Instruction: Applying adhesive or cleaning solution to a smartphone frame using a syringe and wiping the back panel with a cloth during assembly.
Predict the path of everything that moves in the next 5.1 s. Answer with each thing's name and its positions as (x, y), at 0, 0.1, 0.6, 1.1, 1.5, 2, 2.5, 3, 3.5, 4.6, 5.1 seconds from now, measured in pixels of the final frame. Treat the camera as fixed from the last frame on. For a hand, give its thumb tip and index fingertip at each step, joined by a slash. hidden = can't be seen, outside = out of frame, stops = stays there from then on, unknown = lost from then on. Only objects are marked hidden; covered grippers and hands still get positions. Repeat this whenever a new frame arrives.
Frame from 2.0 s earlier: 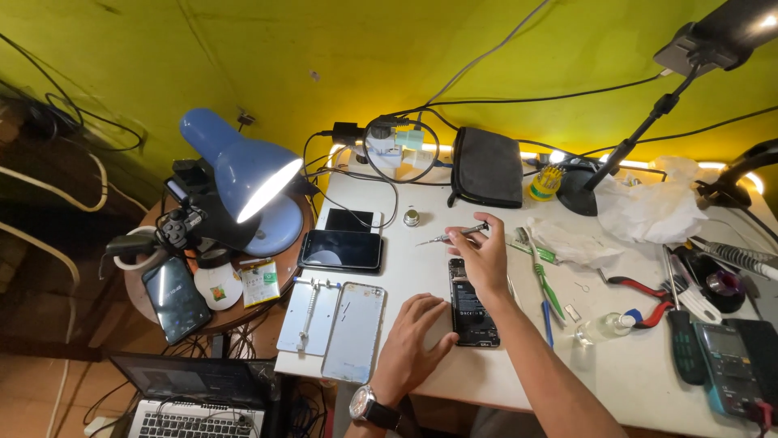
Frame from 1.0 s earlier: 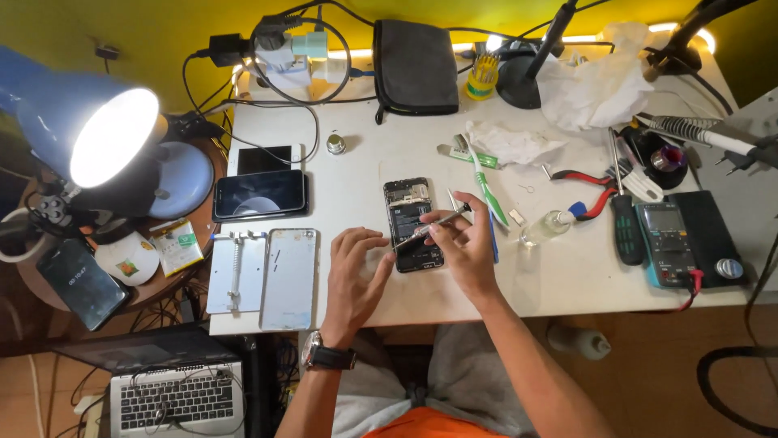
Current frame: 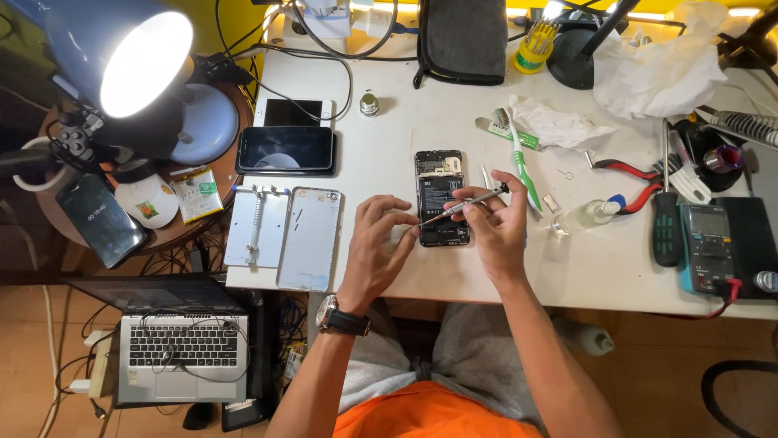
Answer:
silver precision screwdriver: (466, 204) (465, 205) (467, 205) (466, 205) (470, 211) (446, 222) (432, 219) (417, 216) (421, 219) (429, 217) (419, 222)
left hand: (416, 229)/(418, 222) (417, 229)/(418, 223) (417, 229)/(415, 225) (415, 228)/(415, 224) (417, 232)/(415, 214) (412, 246)/(409, 215) (353, 214)/(354, 190) (350, 213)/(339, 181) stops
right hand: (467, 206)/(496, 172) (466, 207)/(494, 172) (466, 206)/(496, 173) (463, 209)/(493, 175) (464, 214)/(505, 182) (442, 232)/(450, 196) (435, 224)/(441, 189) (409, 231)/(407, 196) (421, 234)/(413, 198) (415, 226)/(424, 195) (411, 229)/(412, 204)

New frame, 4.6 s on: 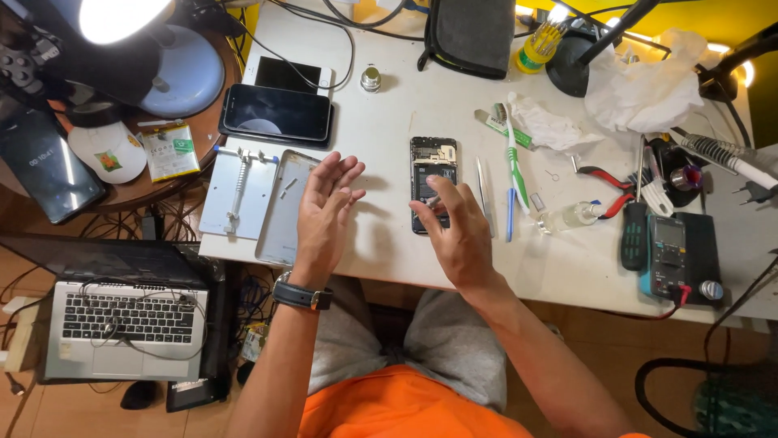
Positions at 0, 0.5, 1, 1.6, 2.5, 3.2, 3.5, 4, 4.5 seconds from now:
silver precision screwdriver: (432, 201) (422, 204) hidden hidden hidden (426, 208) (450, 198) (481, 178) (485, 171)
left hand: (350, 190)/(335, 154) (351, 191)/(335, 154) (353, 194)/(337, 155) (375, 200)/(366, 155) (415, 238)/(427, 207) (415, 237)/(427, 203) (413, 235)/(428, 202) (422, 237)/(424, 198) (423, 235)/(427, 204)
right hand: (415, 208)/(431, 177) (411, 211)/(418, 184) (410, 215)/(423, 183) (418, 216)/(420, 187) (421, 216)/(428, 188) (416, 219)/(423, 186) (433, 206)/(474, 161) (473, 190)/(484, 180) (476, 203)/(493, 177)

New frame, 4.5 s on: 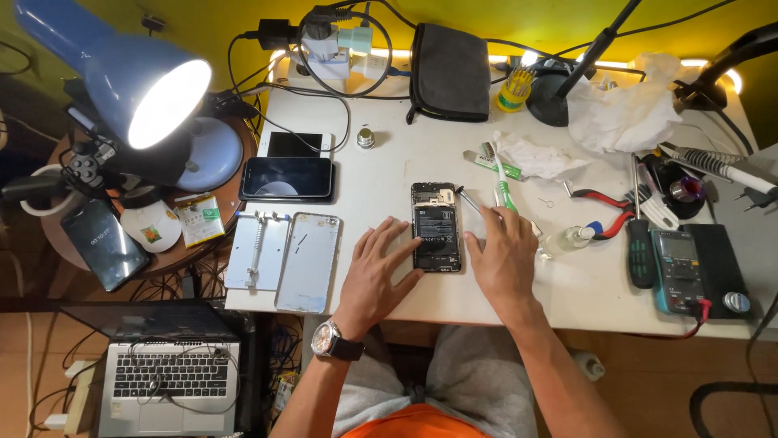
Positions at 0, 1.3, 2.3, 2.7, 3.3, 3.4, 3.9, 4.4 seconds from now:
silver precision screwdriver: (474, 206) (480, 219) (480, 219) (480, 219) (480, 219) (480, 219) (480, 204) (438, 240)
left hand: (421, 271)/(422, 242) (408, 263)/(413, 247) (393, 251)/(390, 246) (389, 251)/(389, 248) (388, 251)/(388, 247) (387, 252)/(389, 249) (389, 252)/(389, 250) (386, 247)/(391, 244)
right hand: (470, 236)/(483, 211) (442, 298)/(446, 293) (395, 241)/(400, 250) (398, 243)/(397, 251) (397, 254)/(394, 245) (424, 234)/(423, 225) (481, 211)/(502, 179) (437, 242)/(471, 222)

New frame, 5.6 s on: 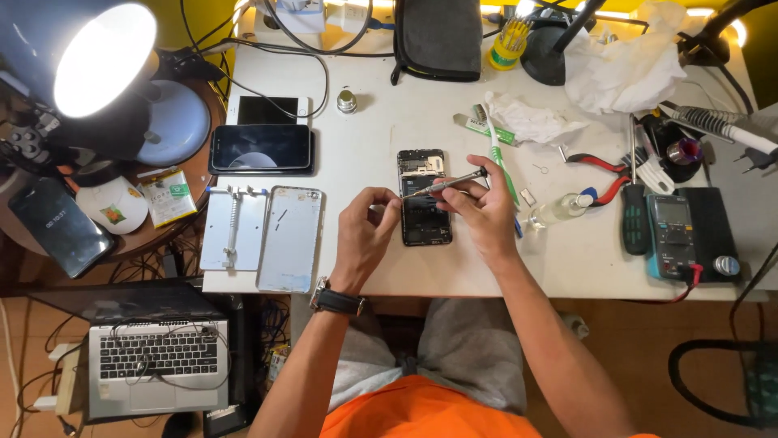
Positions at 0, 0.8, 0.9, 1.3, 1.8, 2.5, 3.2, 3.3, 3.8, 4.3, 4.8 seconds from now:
silver precision screwdriver: (446, 185) (458, 183) (467, 182) (485, 183) (479, 185) (481, 185) (481, 181) (481, 180) (489, 174) stops
left hand: (395, 201)/(397, 200) (398, 211)/(390, 194) (395, 226)/(389, 207) (407, 254)/(411, 237) (412, 227)/(406, 218) (422, 233)/(420, 210) (432, 224)/(406, 178) (441, 222)/(394, 178) (442, 222)/(413, 176) (431, 235)/(405, 179) (422, 201)/(422, 172)
right hand: (446, 191)/(471, 157) (460, 188)/(487, 157) (468, 184)/(496, 152) (483, 185)/(523, 152) (479, 182)/(515, 154) (483, 183)/(514, 157) (482, 182)/(509, 153) (483, 181)/(509, 153) (493, 176)/(508, 150) (498, 176)/(513, 155) (500, 175)/(511, 156)

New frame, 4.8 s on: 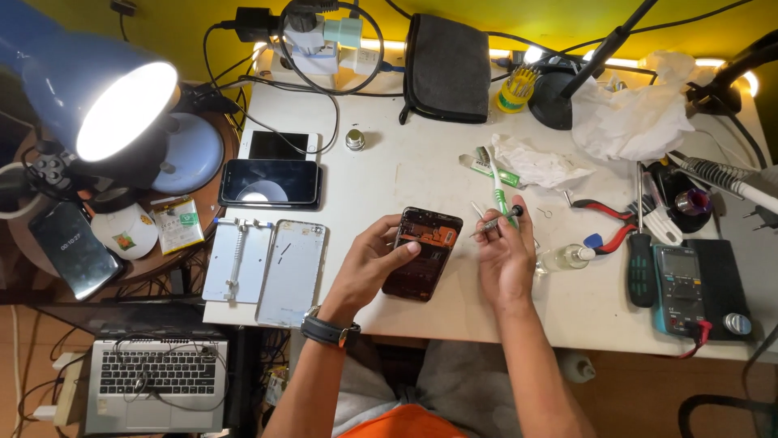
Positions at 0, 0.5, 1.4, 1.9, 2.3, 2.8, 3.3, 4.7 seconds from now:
left hand: (423, 248)/(424, 218) (428, 256)/(428, 235) (404, 240)/(405, 211) (402, 239)/(406, 210) (400, 241)/(403, 213) (400, 241)/(403, 212) (396, 244)/(402, 214) (391, 252)/(397, 213)

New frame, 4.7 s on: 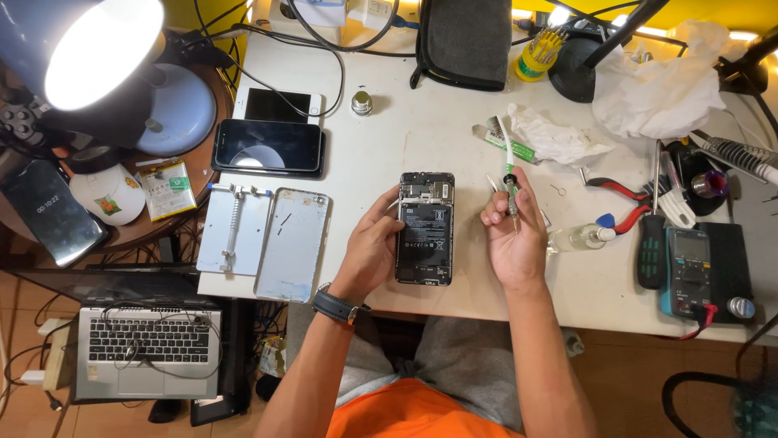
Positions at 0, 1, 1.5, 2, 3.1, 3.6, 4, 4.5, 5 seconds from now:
silver precision screwdriver: (512, 201) (514, 202) (514, 202) (512, 203) (504, 199) (507, 205) (488, 170) (412, 66) (411, 42)
opened smartphone with exposed battery: (425, 229) (424, 226) (424, 223) (422, 222) (423, 227) (421, 226) (400, 219) (392, 208) (389, 207)
left hand: (398, 226)/(406, 185) (393, 226)/(397, 181) (395, 226)/(397, 179) (394, 224)/(399, 181) (395, 227)/(404, 186) (392, 227)/(401, 187) (371, 222)/(381, 180) (364, 213)/(369, 173) (359, 203)/(366, 171)
right hand: (523, 191)/(519, 168) (525, 192)/(518, 167) (524, 192)/(518, 168) (522, 193)/(517, 167) (514, 193)/(518, 175) (504, 195)/(502, 195) (490, 150)/(480, 159) (401, 46)/(405, 52) (382, 50)/(389, 43)

